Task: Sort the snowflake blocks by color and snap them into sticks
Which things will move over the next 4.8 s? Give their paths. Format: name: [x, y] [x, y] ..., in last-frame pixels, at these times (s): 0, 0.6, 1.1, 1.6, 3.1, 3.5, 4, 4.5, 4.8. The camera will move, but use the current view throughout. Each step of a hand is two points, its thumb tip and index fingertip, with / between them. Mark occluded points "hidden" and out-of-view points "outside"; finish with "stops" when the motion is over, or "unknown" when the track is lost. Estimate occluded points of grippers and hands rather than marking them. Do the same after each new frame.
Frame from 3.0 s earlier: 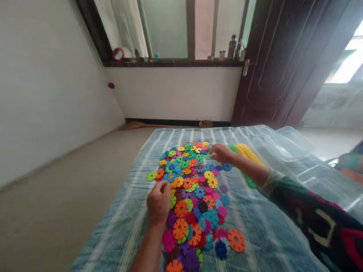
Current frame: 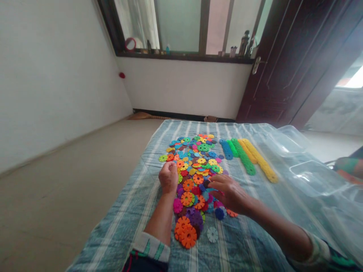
left hand: [174, 165]/[176, 165] [195, 171]/[195, 169] [192, 171]/[192, 167] [177, 169]/[181, 163] [205, 178]/[203, 171] [203, 175]/[204, 169] [206, 178]/[204, 172] [198, 187]/[199, 183] [192, 189]/[194, 189]
right hand: [211, 191]/[208, 190] [236, 188]/[231, 190] [236, 190]/[232, 192] [236, 190]/[232, 192] [233, 187]/[229, 190] stops

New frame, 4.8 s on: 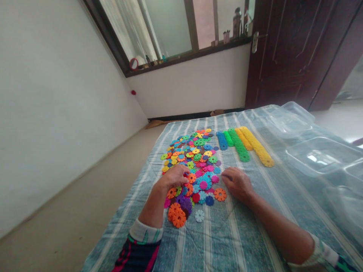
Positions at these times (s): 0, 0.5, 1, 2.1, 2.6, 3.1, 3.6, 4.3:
blue snowflake block: hidden [188, 176] [192, 171] [225, 144] [225, 146] stops
left hand: [185, 180]/[187, 180] [184, 178]/[189, 179] [189, 173]/[193, 171] [223, 144]/[225, 145] [227, 141]/[229, 142] [213, 140]/[215, 140] [183, 187]/[180, 181] [186, 168]/[189, 163]

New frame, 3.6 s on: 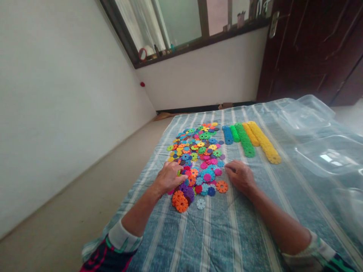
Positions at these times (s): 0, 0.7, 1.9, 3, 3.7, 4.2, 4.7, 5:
left hand: [186, 177]/[184, 171] [190, 160]/[192, 155] [213, 182]/[205, 172] [192, 194]/[193, 178] [205, 183]/[205, 169] [200, 167]/[203, 160] [203, 172]/[201, 169] [213, 161]/[212, 155]

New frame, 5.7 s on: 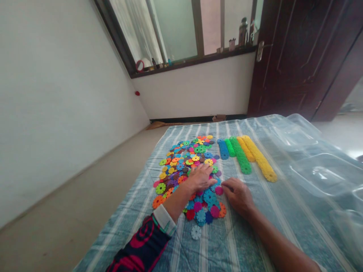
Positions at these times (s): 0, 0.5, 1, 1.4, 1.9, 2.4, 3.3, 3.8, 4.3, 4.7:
blue snowflake block: hidden hidden hidden [207, 153] [208, 150] [223, 155] [224, 157] hidden hidden hidden
blue snowflake block: hidden hidden hidden hidden hidden hidden [206, 154] [220, 153] [224, 157] [224, 157]
left hand: [216, 182]/[214, 169] [212, 179]/[211, 172] [203, 163]/[202, 163] [208, 159]/[207, 155] [208, 154]/[208, 154] [224, 153]/[224, 153] [205, 159]/[205, 155] [218, 154]/[220, 152] [220, 151]/[223, 150] [208, 155]/[210, 152]

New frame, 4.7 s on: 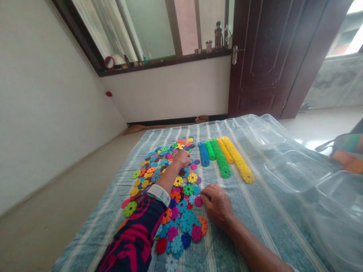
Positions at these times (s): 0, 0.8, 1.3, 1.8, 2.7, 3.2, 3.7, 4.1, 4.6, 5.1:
blue snowflake block: [190, 159] [205, 161] [207, 166] [207, 166] [207, 166] [207, 166] [207, 166] [207, 166] [207, 166] hidden
blue snowflake block: hidden hidden hidden hidden hidden [157, 191] [158, 192] [152, 191] [173, 173] [205, 164]
left hand: [189, 162]/[191, 159] [203, 160]/[204, 159] [200, 158]/[202, 157] [166, 188]/[168, 188] [161, 212]/[167, 203] [156, 195]/[159, 193] [159, 198]/[158, 195] [155, 193]/[151, 193] [174, 174]/[172, 175] [204, 163]/[204, 164]

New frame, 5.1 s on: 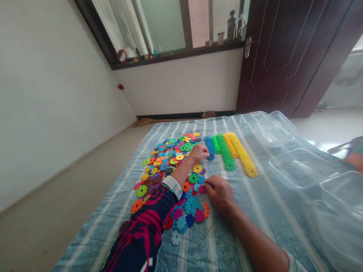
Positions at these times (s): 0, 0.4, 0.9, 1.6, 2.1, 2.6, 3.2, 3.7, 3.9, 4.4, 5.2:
blue snowflake block: hidden hidden [163, 164] [165, 162] [209, 157] stops
left hand: [208, 155]/[209, 157] [192, 152]/[194, 153] [163, 167]/[161, 168] [166, 163]/[164, 163] [206, 157]/[207, 157] [210, 161]/[206, 157] [210, 161]/[208, 157] [210, 160]/[208, 156] [210, 160]/[208, 156] [209, 160]/[208, 155] [188, 149]/[188, 148]

